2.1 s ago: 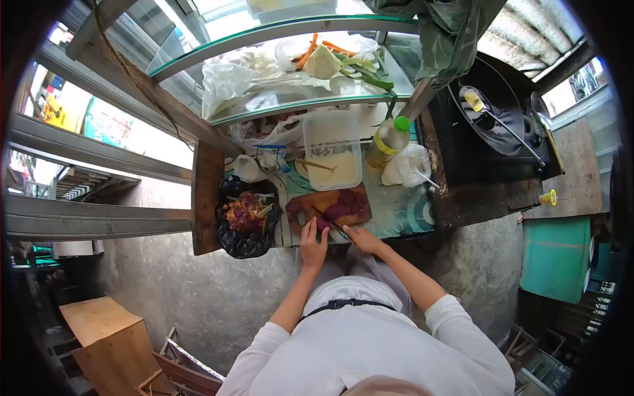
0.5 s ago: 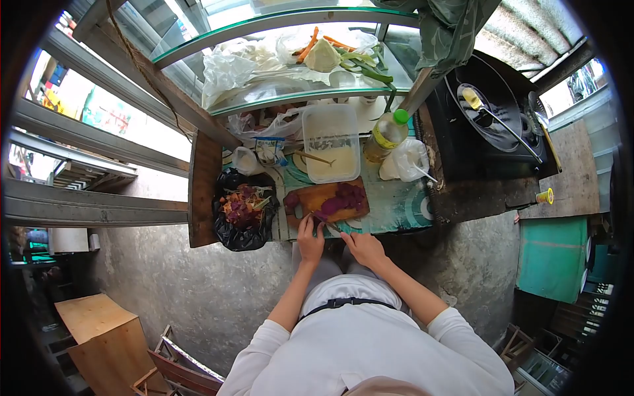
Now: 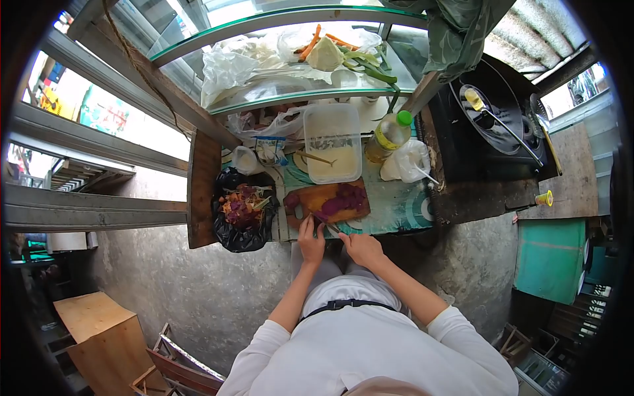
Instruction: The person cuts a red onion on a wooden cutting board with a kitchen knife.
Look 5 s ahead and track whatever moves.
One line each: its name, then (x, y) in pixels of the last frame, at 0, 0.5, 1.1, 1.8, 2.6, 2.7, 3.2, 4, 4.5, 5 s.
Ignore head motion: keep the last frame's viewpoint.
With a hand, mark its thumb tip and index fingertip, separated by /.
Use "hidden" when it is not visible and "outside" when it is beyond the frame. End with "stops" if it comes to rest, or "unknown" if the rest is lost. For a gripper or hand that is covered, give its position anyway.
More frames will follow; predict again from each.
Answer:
kitchen knife: (331, 228) (331, 226) (330, 223) (329, 217) (331, 227) (331, 229) (330, 227) (330, 225) (326, 216) (333, 230)
right hand: (342, 234)/(352, 246) (341, 232)/(352, 244) (337, 227)/(351, 240) (341, 219)/(349, 235) (341, 234)/(350, 242) (341, 234)/(350, 242) (338, 232)/(348, 244) (336, 229)/(347, 238) (339, 220)/(346, 234) (343, 233)/(348, 244)

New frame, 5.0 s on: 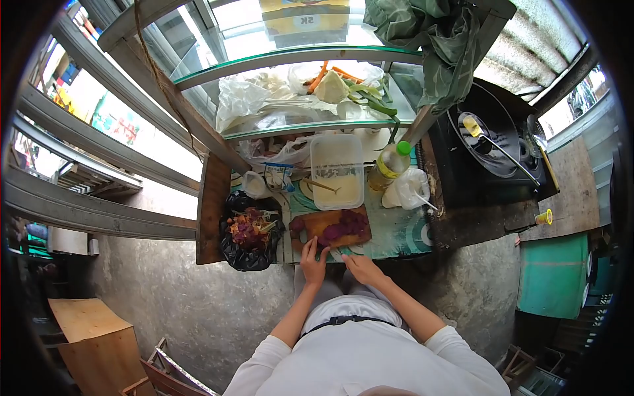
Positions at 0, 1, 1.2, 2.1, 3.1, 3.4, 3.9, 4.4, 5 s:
kitchen knife: (336, 253) (336, 255) (336, 255) (334, 253) (331, 246) (332, 235) (333, 244) (334, 251) (335, 255)
right hand: (344, 256)/(349, 267) (346, 259)/(352, 267) (346, 259)/(352, 267) (341, 257)/(350, 267) (339, 248)/(346, 259) (343, 243)/(348, 257) (345, 251)/(349, 262) (343, 257)/(349, 266) (346, 260)/(349, 269)

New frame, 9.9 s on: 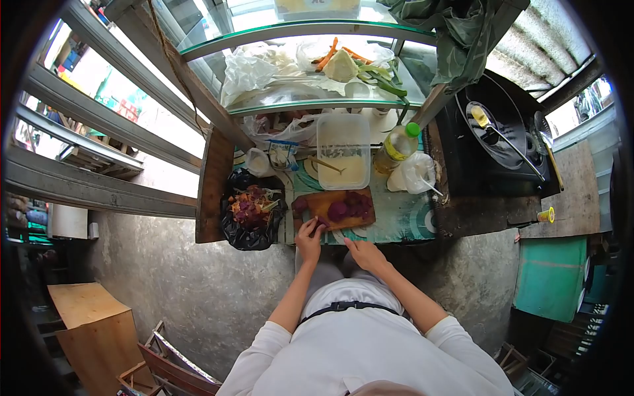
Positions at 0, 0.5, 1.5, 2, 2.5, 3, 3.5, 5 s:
kitchen knife: (338, 236) (337, 235) (334, 235) (333, 234) (334, 233) (334, 233) (331, 227) (371, 232)
left hand: (322, 226)/(316, 217) (322, 225)/(316, 217) (320, 225)/(315, 216) (320, 226)/(315, 217) (321, 226)/(316, 217) (322, 225)/(317, 216) (328, 224)/(318, 215) (349, 208)/(344, 200)
right hand: (347, 240)/(353, 252) (345, 240)/(353, 251) (341, 240)/(348, 252) (338, 236)/(348, 251) (338, 238)/(346, 249) (337, 236)/(345, 246) (336, 233)/(343, 245) (379, 240)/(377, 256)

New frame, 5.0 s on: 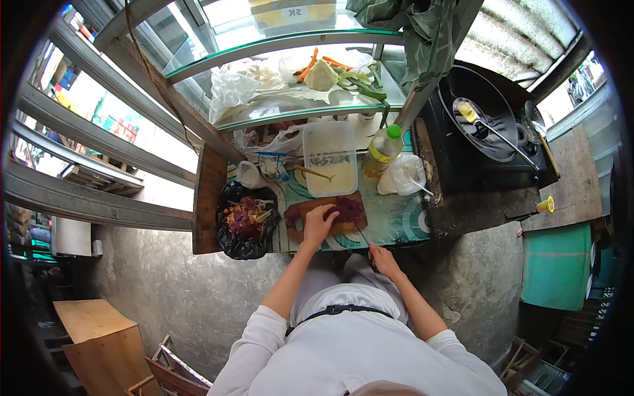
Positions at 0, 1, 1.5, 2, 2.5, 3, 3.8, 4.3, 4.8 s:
red onion piece: (292, 212) (292, 212) (292, 212) (292, 212) (292, 212) (293, 214) (316, 225) stops
left hand: (338, 214)/(333, 206) (331, 219)/(324, 196) (327, 226)/(317, 208) (329, 221)/(320, 214) (341, 209)/(335, 202) (311, 218)/(303, 209) (319, 233)/(313, 219) (314, 234)/(304, 222) (313, 234)/(304, 223)
right hand: (371, 244)/(371, 259) (375, 242)/(373, 257) (372, 244)/(373, 257) (369, 248)/(370, 258) (374, 249)/(373, 260) (373, 249)/(372, 259) (349, 250)/(354, 259) (352, 250)/(358, 256) (385, 236)/(371, 261)

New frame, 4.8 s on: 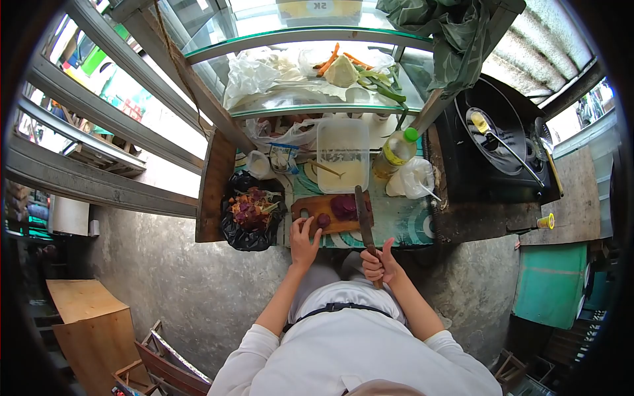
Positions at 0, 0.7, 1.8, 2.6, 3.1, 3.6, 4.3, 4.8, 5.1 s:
kitchen knife: (365, 226) (367, 225) (356, 225) (347, 234) (345, 234) (343, 236) (336, 238) stops
right hand: (393, 238)/(378, 262) (373, 247)/(374, 262) (355, 250)/(356, 257) (355, 251)/(361, 250) (356, 248)/(358, 257) (351, 247)/(354, 256) stops

